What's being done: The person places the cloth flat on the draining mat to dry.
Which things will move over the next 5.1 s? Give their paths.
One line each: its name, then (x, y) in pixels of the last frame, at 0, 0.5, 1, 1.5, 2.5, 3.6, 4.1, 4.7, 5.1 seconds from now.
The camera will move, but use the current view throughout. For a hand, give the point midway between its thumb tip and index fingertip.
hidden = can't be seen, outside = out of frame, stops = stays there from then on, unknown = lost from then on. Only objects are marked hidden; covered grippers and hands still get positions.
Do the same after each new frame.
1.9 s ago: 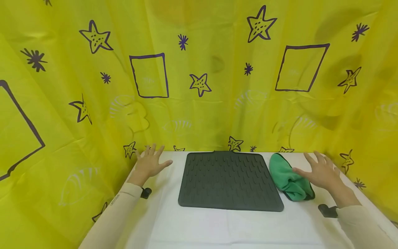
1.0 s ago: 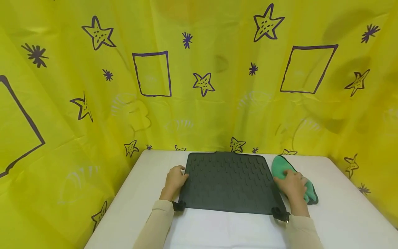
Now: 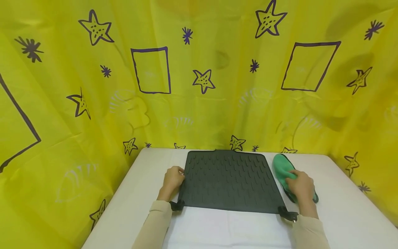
green cloth with dark trim: (292, 178) (293, 174) (291, 166) (279, 162) (247, 164) (236, 174) (234, 177) stops
left hand: (186, 174) (186, 175) (186, 174) (186, 174) (186, 174) (186, 174) (186, 173) (212, 181) (231, 193)
right hand: (294, 175) (303, 167) (302, 158) (291, 152) (257, 154) (244, 165) (242, 172) (256, 164) (258, 181)

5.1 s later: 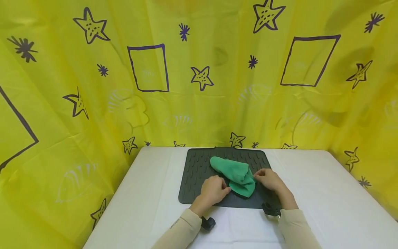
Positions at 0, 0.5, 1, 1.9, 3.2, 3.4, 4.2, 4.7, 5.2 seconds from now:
left hand: (231, 190) (232, 191) (211, 173) (196, 169) (195, 159) (197, 159) (203, 173) (199, 159) (198, 159)
right hand: (258, 177) (259, 182) (273, 170) (278, 175) (271, 170) (272, 168) (273, 179) stops

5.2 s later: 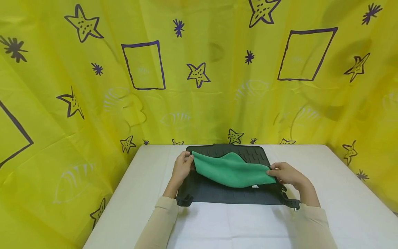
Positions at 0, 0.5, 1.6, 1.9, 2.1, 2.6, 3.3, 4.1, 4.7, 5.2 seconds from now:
green cloth with dark trim: (232, 171) (230, 175) (228, 176) (228, 176) (228, 178) (227, 179) (226, 179) (226, 178) (226, 175) (227, 169)
left hand: (196, 157) (201, 186) (197, 174) (197, 176) (196, 179) (188, 166) (188, 166) (194, 159) (200, 153) (199, 143)
right hand: (272, 174) (271, 179) (271, 186) (270, 187) (270, 188) (262, 172) (254, 175) (252, 173) (251, 159) (259, 151)

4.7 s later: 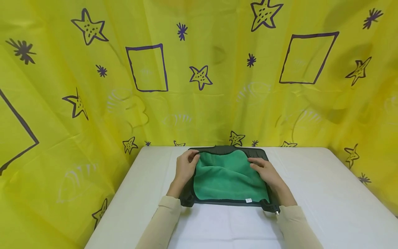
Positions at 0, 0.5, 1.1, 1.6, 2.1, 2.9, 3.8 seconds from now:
left hand: (202, 154) (201, 144) (206, 149) (204, 152) (205, 149) (204, 182) (198, 184)
right hand: (253, 161) (260, 154) (255, 159) (252, 157) (253, 155) (266, 189) (270, 189)

